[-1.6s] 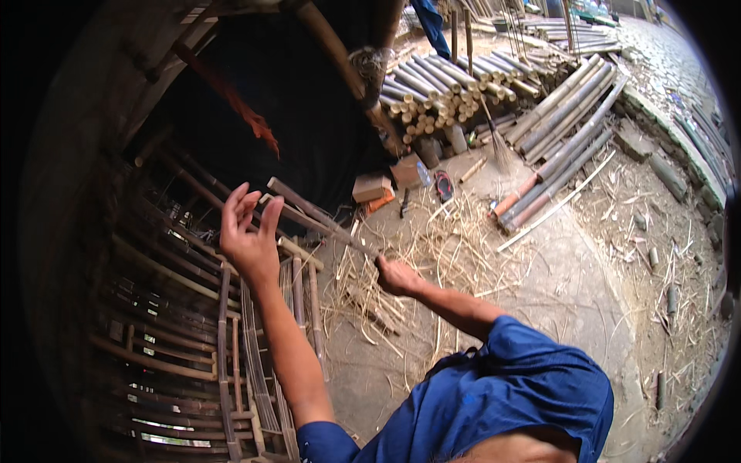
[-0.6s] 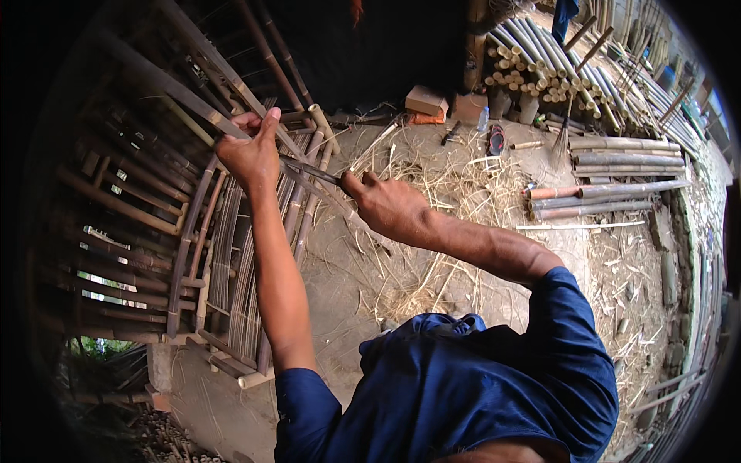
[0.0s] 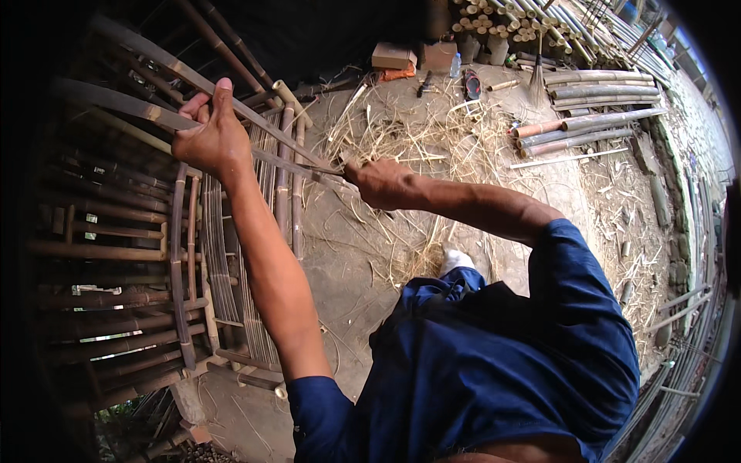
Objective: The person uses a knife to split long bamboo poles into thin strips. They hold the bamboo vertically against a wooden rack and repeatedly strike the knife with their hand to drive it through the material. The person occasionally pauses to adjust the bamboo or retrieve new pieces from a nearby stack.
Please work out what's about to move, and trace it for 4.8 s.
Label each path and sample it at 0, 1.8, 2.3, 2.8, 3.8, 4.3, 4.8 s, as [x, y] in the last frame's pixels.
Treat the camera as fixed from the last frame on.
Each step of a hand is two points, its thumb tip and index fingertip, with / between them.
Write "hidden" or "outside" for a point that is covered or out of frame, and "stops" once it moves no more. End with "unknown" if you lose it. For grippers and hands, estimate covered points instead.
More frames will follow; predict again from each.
large knife with black handle: [330, 171] [405, 136] [254, 137] [210, 149] [228, 88] [210, 145] [206, 143]
thin dark-skinned bamboo strip: [257, 119] [287, 59] [236, 153] [228, 132] [212, 130] [210, 169] [202, 179]
thin pale bamboo strip: [229, 141] [280, 80] [165, 168] [120, 280] [169, 162] stops
left hand: [232, 76]/[212, 94] [244, 35]/[239, 45] [96, 95]/[95, 104] [73, 172]/[73, 183] [199, 142]/[208, 147] [197, 171]/[204, 170] [193, 175]/[196, 172]
right hand: [369, 182]/[365, 175] [415, 139]/[414, 139] [271, 163]/[267, 152] [201, 146]/[208, 139] [216, 106]/[228, 102] [208, 149]/[221, 149] [205, 146]/[221, 148]

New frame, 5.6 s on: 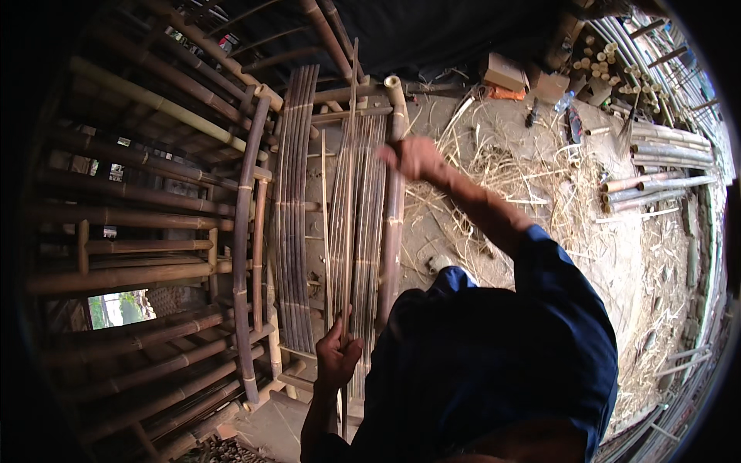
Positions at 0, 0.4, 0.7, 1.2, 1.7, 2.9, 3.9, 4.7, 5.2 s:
large knife with black handle: [375, 153] [369, 136] [426, 57] [357, 212] [355, 174] [392, 58] [359, 132] [381, 148] [327, 189]
thin dark-skinned bamboo strip: [348, 249] [349, 260] [372, 234] [333, 229] [340, 248] [363, 245] [342, 249] [334, 250] [318, 246]
left hand: [362, 339]/[349, 309] [350, 378]/[340, 346] [349, 392]/[341, 360] [352, 257]/[341, 243] [363, 289]/[339, 264] [357, 404]/[345, 378] [359, 354]/[351, 328] [344, 316]/[341, 303] [343, 281]/[321, 257]
right hand: [379, 140]/[400, 152] [378, 140]/[396, 142] [434, 79]/[455, 80] [363, 223]/[378, 218] [362, 191]/[380, 195] [397, 66]/[412, 80] [361, 142]/[387, 151] [371, 155]/[388, 159] [341, 193]/[364, 189]

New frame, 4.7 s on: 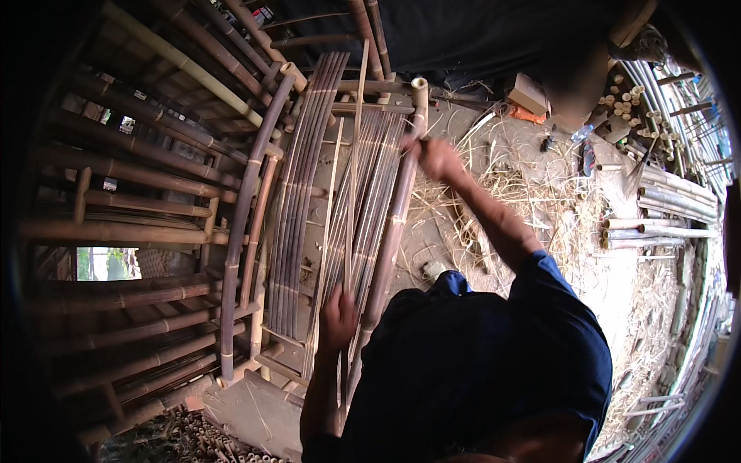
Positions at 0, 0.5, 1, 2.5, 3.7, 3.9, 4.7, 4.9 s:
large knife with black handle: [412, 139] [353, 168] [346, 165] [371, 161] [406, 95] [408, 110] [356, 172] [373, 135]
thin dark-skinned bamboo strip: [350, 231] [338, 223] [328, 239] [362, 239] [374, 206] [383, 200] [340, 240] [349, 242]
left hand: [350, 299]/[348, 286] [359, 263]/[338, 235] [335, 364]/[317, 329] [363, 279]/[364, 264] [360, 366]/[349, 342] [352, 372]/[344, 349] [346, 284]/[351, 273] [349, 295]/[353, 283]
right hand: [403, 143]/[415, 151] [368, 175]/[388, 176] [372, 151]/[390, 139] [356, 186]/[362, 197] [406, 98]/[413, 116] [396, 116]/[395, 138] [375, 169]/[407, 167] [382, 150]/[410, 151]

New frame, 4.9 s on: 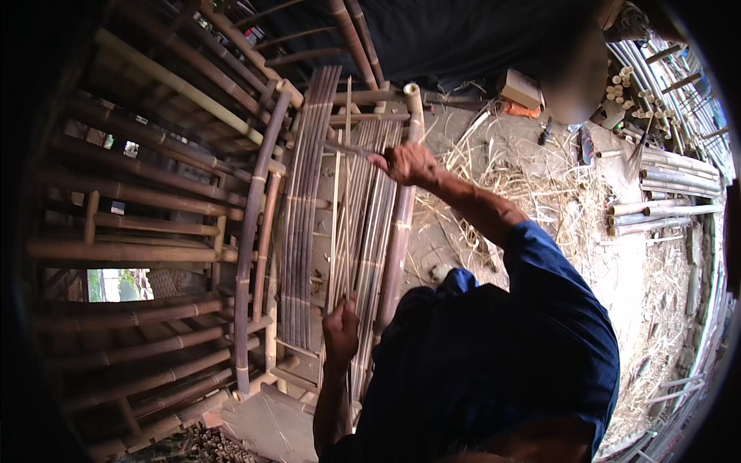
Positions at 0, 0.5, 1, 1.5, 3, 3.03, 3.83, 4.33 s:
large knife with black handle: [362, 152] [408, 77] [377, 198] [371, 172] [393, 152] [385, 161] [376, 152] [381, 121]
thin dark-skinned bamboo strip: [347, 255] [347, 258] [370, 223] [363, 246] [382, 193] [375, 195] [357, 233] [348, 258]
left hand: [350, 304]/[354, 294] [340, 362]/[346, 353] [332, 314]/[331, 306] [369, 301]/[368, 302] [336, 298]/[327, 279] [340, 283]/[332, 265] [359, 298]/[358, 283] [352, 364]/[347, 348]
right hand: [372, 165]/[400, 164] [418, 92]/[431, 107] [370, 212]/[368, 224] [378, 187]/[397, 181] [383, 166]/[377, 183] [375, 174]/[370, 191] [387, 162]/[405, 166] [404, 123]/[425, 131]

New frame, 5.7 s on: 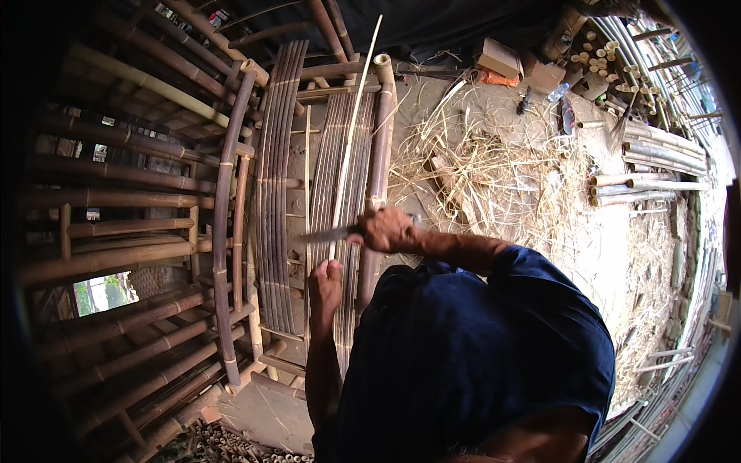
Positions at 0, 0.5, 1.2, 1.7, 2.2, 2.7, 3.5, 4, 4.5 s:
large knife with black handle: [345, 233] [341, 179] [400, 92] [361, 130] [314, 187] [325, 129] [345, 156] [324, 254] [379, 69]
thin dark-skinned bamboo strip: [338, 208] [326, 197] [363, 193] [351, 165] [309, 226] [310, 253] [342, 188] [329, 227] [357, 192]
left hand: [334, 261]/[336, 269] [321, 304]/[327, 311] [324, 364]/[328, 368] [323, 299]/[312, 285] [317, 269]/[315, 257] [319, 344]/[317, 330] [330, 299]/[341, 298] [339, 246]/[338, 251] [339, 342]/[336, 324]
right hand: [349, 243]/[364, 225] [349, 188]/[372, 184] [398, 92]/[420, 101] [347, 149]/[352, 159] [331, 192]/[353, 175] [348, 153]/[360, 149] [338, 173]/[342, 189] [347, 257]/[360, 235] [386, 96]/[387, 83]

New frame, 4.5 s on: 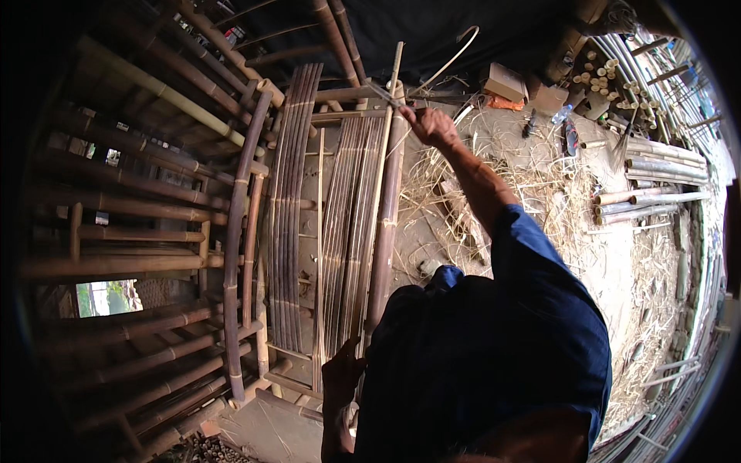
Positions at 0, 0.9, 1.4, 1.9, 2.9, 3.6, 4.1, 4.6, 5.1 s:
large knife with black handle: [391, 100] [361, 157] [443, 124] [383, 260] [302, 222] [292, 218] [296, 214] [312, 214] hidden
thin dark-skinned bamboo strip: [375, 214] [347, 250] [307, 320] [272, 386] [304, 308] [293, 309] [315, 268] [334, 279] [302, 237]
thin pale bamboo strip: [320, 245] [320, 245] [320, 245] [320, 245] [320, 245] [320, 245] [318, 328] [339, 309] [318, 247]
left hand: [358, 356]/[355, 339] [352, 314]/[353, 306] [290, 401]/[299, 406] outside [307, 363]/[309, 361] [296, 366]/[299, 364] [312, 348]/[309, 348] [335, 341]/[330, 346] [296, 291]/[299, 296]
right hand: [398, 125]/[399, 112] [368, 165]/[389, 166] [436, 137]/[439, 142] [376, 259]/[375, 275] [295, 227]/[302, 227] [280, 214]/[288, 218] [288, 213]/[293, 218] [304, 216]/[310, 212] [301, 210]/[307, 196]

